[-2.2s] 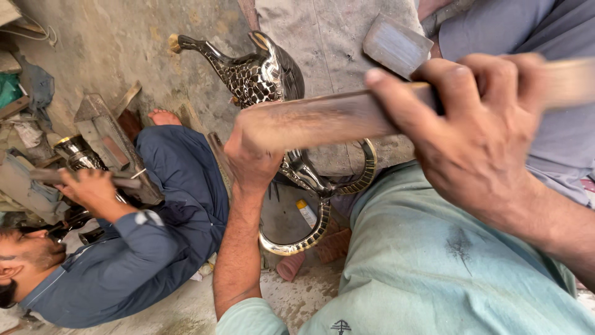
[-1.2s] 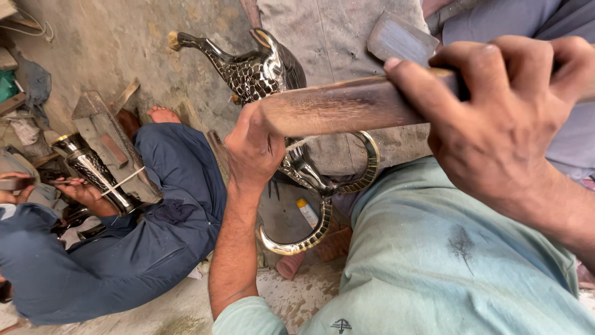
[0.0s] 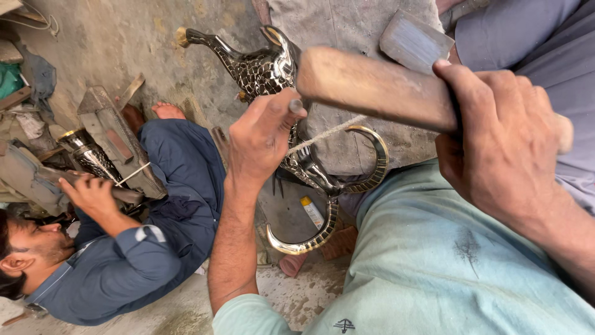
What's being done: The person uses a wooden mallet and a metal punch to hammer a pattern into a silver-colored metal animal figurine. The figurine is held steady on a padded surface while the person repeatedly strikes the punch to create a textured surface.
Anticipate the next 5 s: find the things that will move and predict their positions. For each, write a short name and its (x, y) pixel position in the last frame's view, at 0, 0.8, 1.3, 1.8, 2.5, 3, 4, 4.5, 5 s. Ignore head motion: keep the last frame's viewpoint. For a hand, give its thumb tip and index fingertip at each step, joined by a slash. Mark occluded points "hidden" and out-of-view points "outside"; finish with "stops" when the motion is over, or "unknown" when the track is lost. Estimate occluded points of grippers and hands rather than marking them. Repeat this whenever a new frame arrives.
wooden mallet: (423, 100) (419, 125) (416, 132) (427, 127) (432, 122) (441, 118) (477, 107) (448, 114) (427, 129)
metal punch: (294, 109) hidden hidden (308, 107) (291, 105) (312, 104) stops
left hand: (295, 111)/(295, 88) (307, 111)/(305, 87) (304, 114)/(304, 88) (305, 116)/(307, 90) (298, 110)/(291, 94) (311, 118)/(313, 92) (305, 121)/(317, 90) (306, 122)/(316, 91) (300, 117)/(317, 86)
right hand: (452, 126)/(445, 59) (436, 147)/(441, 91) (437, 156)/(448, 94) (438, 157)/(436, 99) (461, 158)/(451, 97) (461, 165)/(466, 88) (458, 158)/(479, 96) (450, 160)/(483, 91) (451, 164)/(457, 106)

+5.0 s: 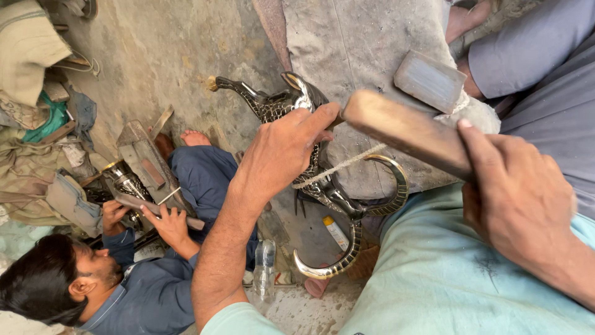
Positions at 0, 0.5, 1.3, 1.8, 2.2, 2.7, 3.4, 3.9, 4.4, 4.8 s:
wooden mallet: (442, 146) (524, 94) (441, 121) (444, 138) (468, 120) (447, 130) (467, 130) (453, 94) (447, 108) (452, 123)
metal punch: (334, 121) (325, 113) (327, 113) (327, 123) (333, 119) (333, 120) (337, 117) (329, 110) (332, 109) (331, 136)
left hand: (317, 134)/(334, 106) (328, 130)/(323, 103) (329, 130)/(324, 103) (327, 134)/(328, 106) (325, 135)/(332, 106) (317, 136)/(331, 107) (323, 134)/(336, 103) (328, 124)/(328, 95) (330, 127)/(327, 99) (330, 142)/(331, 122)
right hand: (467, 180)/(471, 125) (468, 155)/(501, 90) (458, 156)/(486, 90) (480, 172)/(478, 107) (472, 162)/(504, 94) (471, 163)/(479, 103) (479, 178)/(482, 115) (482, 142)/(498, 50) (484, 159)/(467, 96) (481, 169)/(487, 100)

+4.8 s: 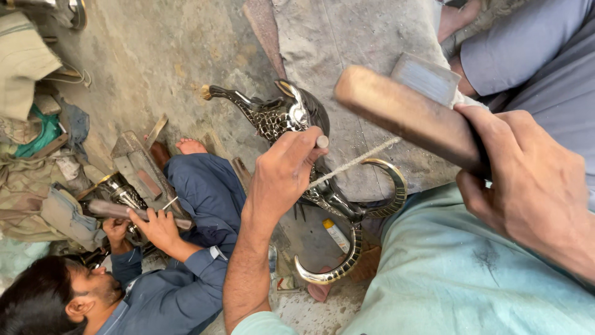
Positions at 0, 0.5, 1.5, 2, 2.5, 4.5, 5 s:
wooden mallet: (437, 128) (442, 146) (492, 40) (504, 50) (432, 72) hidden (447, 84)
metal punch: (320, 143) (329, 135) (296, 129) (313, 124) (313, 126) (303, 136) (321, 136)
left hand: (319, 149)/(319, 130) (323, 147)/(326, 125) (313, 141)/(292, 119) (318, 139)/(301, 118) (319, 142)/(305, 115) (318, 153)/(296, 131) (323, 149)/(309, 130)
right hand: (467, 172)/(470, 105) (472, 171)/(472, 118) (490, 85)/(497, 79) (467, 80)/(467, 75) (449, 90)/(443, 80) unknown

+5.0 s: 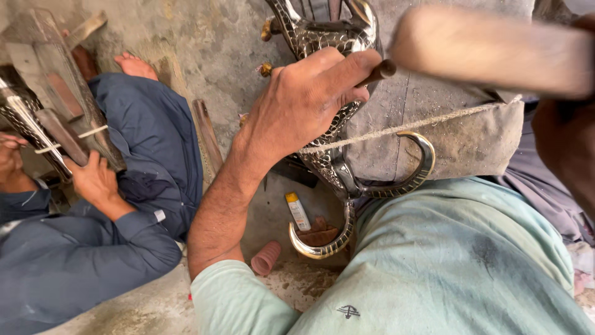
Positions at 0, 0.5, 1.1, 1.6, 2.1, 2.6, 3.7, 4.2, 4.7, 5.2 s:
wooden mallet: (521, 56) outside (502, 93) (546, 89) outside outside (414, 1) (374, 17) outside (392, 22)
metal punch: (376, 74) (374, 82) (379, 89) (293, 68) (304, 84) (303, 77) (304, 77) (295, 89) (297, 90) (304, 97)
left hand: (365, 94)/(370, 60) (354, 96)/(381, 59) (360, 97)/(386, 70) (331, 81)/(313, 59) (323, 94)/(305, 78) (324, 87)/(304, 82) (323, 91)/(305, 83) (313, 89)/(301, 92) (320, 92)/(307, 94) (321, 97)/(309, 93)
right hand: (539, 82)/(553, 57) (543, 81)/(561, 49) (533, 104)/(562, 69) (526, 132)/(560, 107) (540, 70)/(567, 15) outside outside (462, 12)/outside (465, 1)/outside outside

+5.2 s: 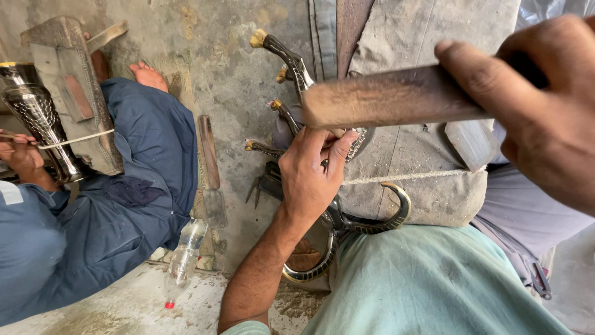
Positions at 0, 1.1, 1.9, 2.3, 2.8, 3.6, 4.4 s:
wooden mallet: (437, 93) (457, 108) (447, 174) (531, 166) (549, 147) (524, 165) (515, 168)
metal punch: (337, 133) (344, 134) (298, 144) (376, 112) (416, 115) (421, 126) (416, 125)
left hand: (353, 136)/(341, 130) (357, 137)/(344, 130) (335, 143)/(315, 133) (377, 132)/(378, 99) (389, 124)/(418, 104) (396, 134)/(422, 117) (391, 132)/(414, 116)
right hand: (511, 91)/(463, 40) (520, 126)/(485, 59) (545, 150)/(536, 107) (495, 198)/(538, 176) (482, 194)/(533, 162) (477, 205)/(519, 171) (476, 205)/(520, 170)

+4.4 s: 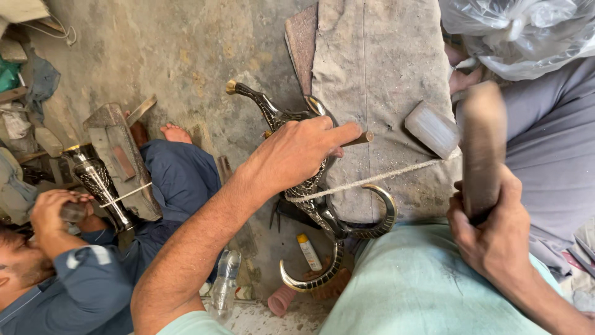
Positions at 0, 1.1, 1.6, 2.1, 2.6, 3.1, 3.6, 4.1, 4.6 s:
wooden mallet: (482, 160) (455, 147) (467, 132) (457, 142) (448, 150) (484, 145) (519, 134) (467, 118) (453, 110)
metal punch: (358, 140) (336, 133) (343, 132) (347, 135) (351, 139) (355, 142) (348, 138) (330, 138) (331, 138)
left hand: (339, 149)/(352, 133) (337, 148)/(336, 121) (339, 150)/(341, 124) (342, 152)/(346, 127) (344, 157)/(349, 131) (347, 161)/(353, 134) (346, 155)/(347, 129) (336, 150)/(329, 125) (338, 151)/(331, 127)
right hand: (458, 204)/(484, 162) (481, 183)/(484, 136) (464, 170)/(476, 118) (474, 174)/(484, 127) (472, 178)/(486, 137) (468, 188)/(489, 139) (497, 180)/(499, 139) (506, 145)/(504, 100) (475, 138)/(465, 83)

